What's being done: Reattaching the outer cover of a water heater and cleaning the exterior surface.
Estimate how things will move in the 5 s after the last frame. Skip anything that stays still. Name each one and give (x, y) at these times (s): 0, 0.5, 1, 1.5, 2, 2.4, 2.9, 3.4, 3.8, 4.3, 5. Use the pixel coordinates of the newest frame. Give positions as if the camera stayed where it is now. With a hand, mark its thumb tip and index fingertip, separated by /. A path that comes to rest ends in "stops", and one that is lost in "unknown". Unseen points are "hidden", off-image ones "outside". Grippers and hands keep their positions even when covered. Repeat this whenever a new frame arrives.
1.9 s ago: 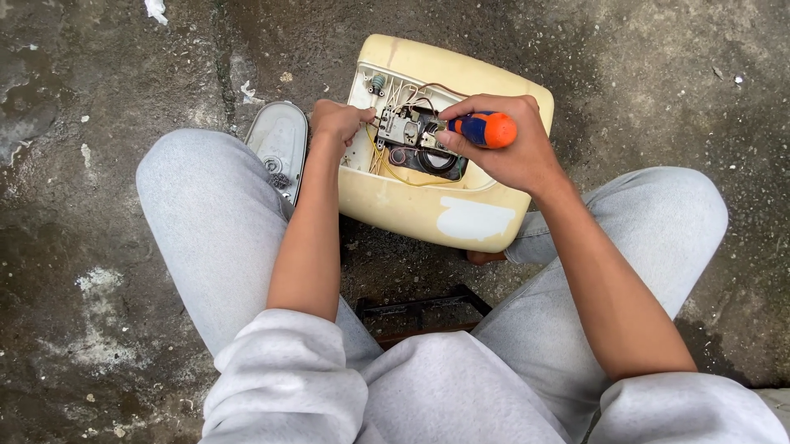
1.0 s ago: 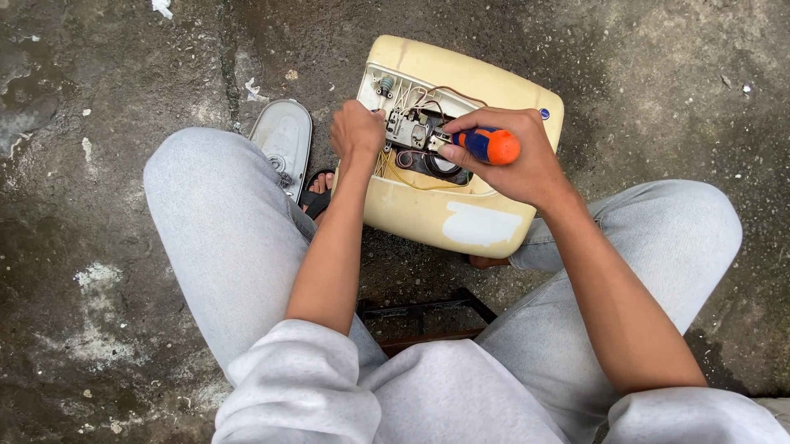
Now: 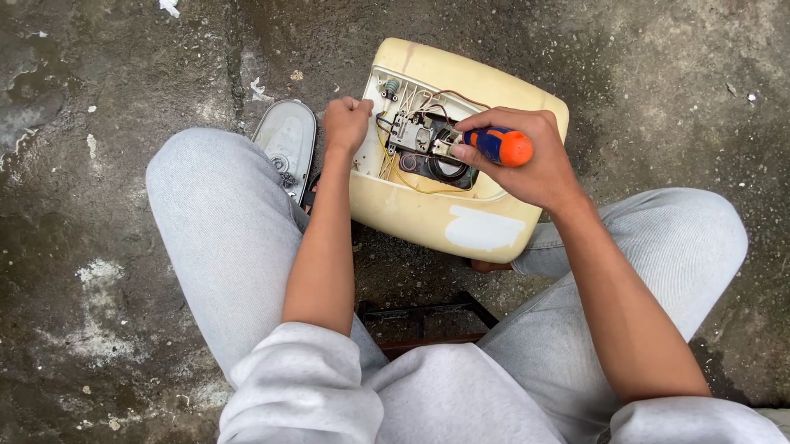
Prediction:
orange and blue screwdriver: (494, 144) (500, 140) (495, 138) (489, 139) (490, 129) (521, 113) (525, 109) (531, 104) (566, 92) (570, 140) (574, 176)
tiny yellow plastic piece: hidden hidden hidden hidden hidden (271, 198) (271, 198) (271, 198) (271, 198) (271, 198) (251, 190)
left hand: (366, 108)/(369, 117) (378, 114)/(377, 129) (380, 115)/(378, 127) (384, 117)/(380, 125) (384, 118)/(380, 130) (387, 117)/(382, 137) (381, 111)/(374, 136) (388, 114)/(377, 138) (311, 48)/(299, 74) (268, 229)/(264, 226) (274, 207)/(278, 212)
right hand: (459, 152)/(458, 133) (462, 146)/(466, 128) (458, 144)/(461, 127) (455, 146)/(457, 127) (460, 131)/(466, 117) (486, 107)/(492, 103) (491, 105)/(495, 100) (493, 97)/(500, 95) (527, 77)/(539, 68) unknown

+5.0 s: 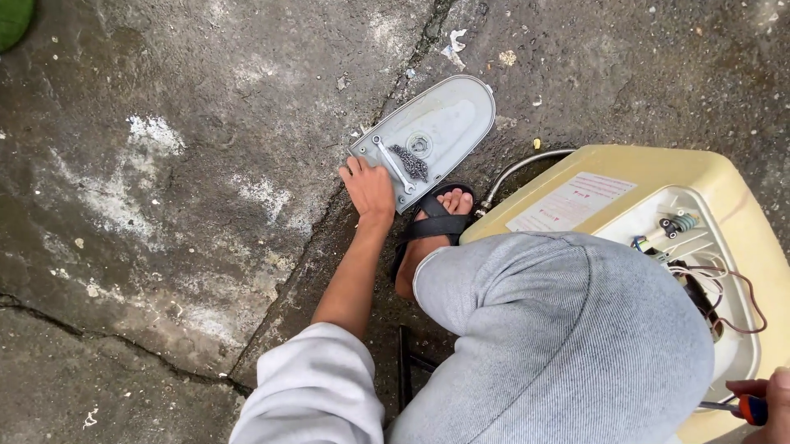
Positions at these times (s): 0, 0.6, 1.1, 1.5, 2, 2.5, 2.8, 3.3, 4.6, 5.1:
orange and blue screwdriver: (748, 409) (756, 415) (752, 408) (751, 421) (751, 429) (747, 419) (744, 418) (745, 410) (758, 416) (759, 424)
beige Ariston heater cover: (426, 139) (426, 139) (426, 139) (426, 139) (426, 139) (426, 139) (426, 139) (426, 139) (424, 118) (418, 69)
small silver wrench: (393, 164) (393, 164) (393, 164) (393, 164) (393, 164) (393, 164) (393, 164) (405, 188) (362, 154) (347, 85)
steel wool scrubber: (409, 162) (409, 162) (409, 162) (418, 172) (380, 130) (368, 115) stops
tiny yellow plastic piece: (373, 155) (358, 133) (350, 93) stops
left hand: (377, 179)/(377, 185) (393, 170)/(380, 171) (390, 139)/(377, 130) (410, 158)/(392, 156) (368, 117)/(353, 113) (394, 160)/(385, 165) (388, 152)/(388, 156) (395, 153)/(388, 153) (370, 161)/(369, 160) (346, 99)/(344, 89)
right hand: (779, 371)/(734, 384) outside/(742, 387) outside/(750, 378) outside/(743, 395) outside/(744, 398) (789, 398)/(748, 392) outside/(740, 390) (786, 385)/(744, 392) outside/(756, 392) outside/(760, 403)

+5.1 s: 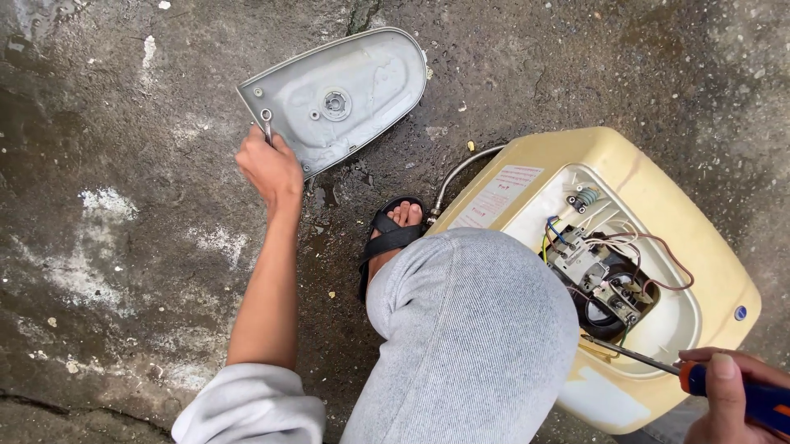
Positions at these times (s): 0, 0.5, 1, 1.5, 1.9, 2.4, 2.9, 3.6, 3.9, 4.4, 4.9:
orange and blue screwdriver: (694, 377) (712, 391) (711, 392) (716, 401) (742, 422) outside outside outside outside (763, 383) (685, 385)
beige Ariston heater cover: (336, 100) (366, 134) (338, 76) (310, 53) (322, 102) (385, 88) (751, 89) (607, 88) (577, 97) (557, 115) (547, 133)
small silver wrench: (268, 127) (294, 162) (274, 127) (266, 67) (282, 91) (379, 132) (687, 397) (493, 269) (485, 278) (502, 283) (516, 303)
left hand: (275, 139)/(271, 131) (309, 175)/(305, 173) (281, 129)/(279, 127) (233, 62)/(215, 24) (278, 104)/(262, 73) (359, 133)/(323, 62) (587, 182)/(707, 84) (436, 166)/(520, 106) (434, 166)/(513, 103) (455, 160)/(534, 102) (447, 160)/(545, 110)
right hand: (725, 343)/(693, 357) (748, 360)/(719, 368) (750, 368)/(734, 369) (760, 379)/(740, 379) (787, 405)/(766, 405) outside outside (772, 315)/outside (760, 317)/(782, 320) (733, 347)/(750, 350) (670, 350)/(687, 353)

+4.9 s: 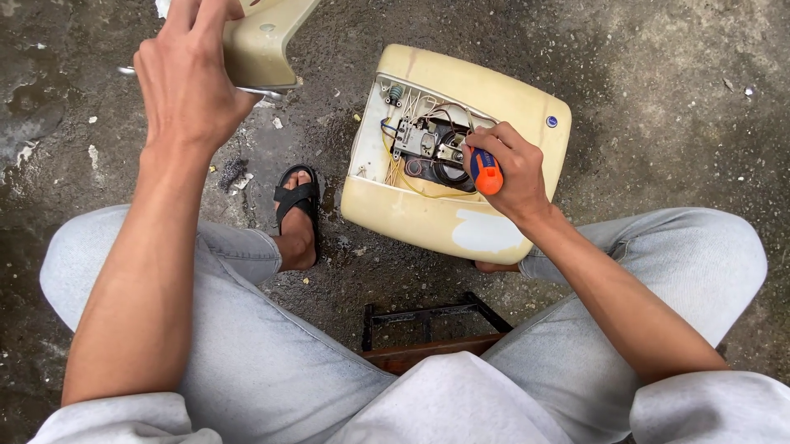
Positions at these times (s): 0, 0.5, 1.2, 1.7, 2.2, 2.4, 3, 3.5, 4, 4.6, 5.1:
orange and blue screwdriver: (484, 165) (501, 145) (478, 122) (481, 126) (485, 128) (484, 130) (521, 80) (630, 74) (662, 81) (605, 83) (632, 92)
beige Ariston heater cover: (265, 37) (262, 43) (255, 47) (260, 54) (268, 42) (270, 38) (306, 34) (322, 29) (331, 20) (453, 89) (481, 34)
small silver wrench: (200, 83) (200, 79) (192, 78) (198, 76) (202, 82) (203, 83) (220, 89) (253, 95) (253, 88) (287, 106) (305, 75)
left hand: (228, 79)/(232, 19) (251, 67)/(236, 12) (246, 79)/(210, 26) (251, 78)/(218, 31) unknown
right hand: (465, 148)/(468, 142) (473, 126)/(482, 122) (486, 133)/(456, 96) (484, 141)/(460, 108) (477, 137)/(458, 108) (474, 141)/(456, 110) (513, 90)/(503, 74) (604, 76)/(617, 84) (622, 81)/(630, 81) (567, 59)/(577, 75) (622, 50)/(629, 67)

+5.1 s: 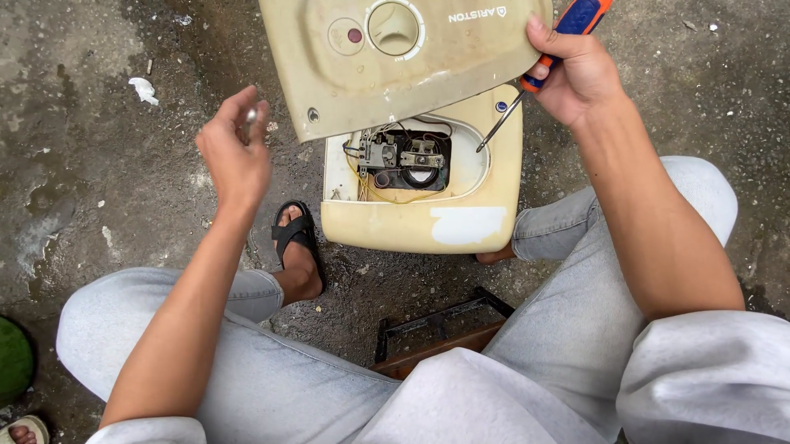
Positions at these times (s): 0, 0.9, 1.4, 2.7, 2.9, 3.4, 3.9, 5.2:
orange and blue screwdriver: (549, 59) (509, 103) (464, 168) (436, 187) (438, 190) (519, 130) (618, 84) (598, 99)
beige Ariston heater cover: (397, 43) (362, 105) (325, 98) (342, 114) (342, 118) (354, 136) (394, 151) (399, 152)
small silver wrench: (249, 120) (256, 119) (215, 106) hidden hidden (257, 126) (305, 148) (315, 150)
left hand: (255, 117)/(249, 82) (289, 111)/(285, 123) (248, 97)/(239, 115) (258, 109)/(240, 121) (263, 112)/(243, 117) (288, 124)/(268, 134) (331, 142)/(311, 151) (340, 146)/(323, 154)
right hand: (526, 24)/(540, 38) (463, 99)/(499, 102) (471, 175)/(445, 174) (435, 198)/(409, 205) (435, 204)/(404, 204) (472, 146)/(471, 123) (574, 67)/(594, 91) (597, 81)/(612, 99)

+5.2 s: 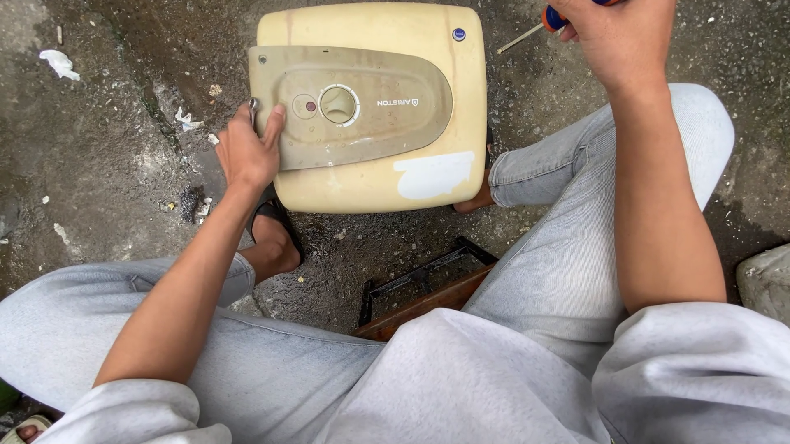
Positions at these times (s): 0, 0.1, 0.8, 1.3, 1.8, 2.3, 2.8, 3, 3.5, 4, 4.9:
orange and blue screwdriver: (558, 15) (556, 16) (572, 0) (554, 4) (545, 9) (528, 2) (490, 8) (471, 22) (422, 49) (420, 38) (407, 37)
small silver wrench: (254, 113) (254, 113) (264, 111) (267, 112) (266, 111) (270, 114) (263, 108) (271, 113) (274, 112) (263, 106) (262, 106)
left hand: (280, 105)/(265, 117) (280, 106)/(266, 120) (289, 106)/(269, 117) (290, 109)/(272, 121) (291, 108)/(274, 124) (292, 103)/(273, 116) (284, 80)/(263, 110) (288, 85)/(273, 119) (286, 84)/(265, 101) stops
right hand: outside/(573, 13) outside/(568, 13) outside outside/(528, 2) outside/(516, 6) outside outside/(464, 0) (442, 0)/(455, 18) (398, 41)/(405, 40) (395, 32)/(404, 29) (382, 31)/(392, 27)

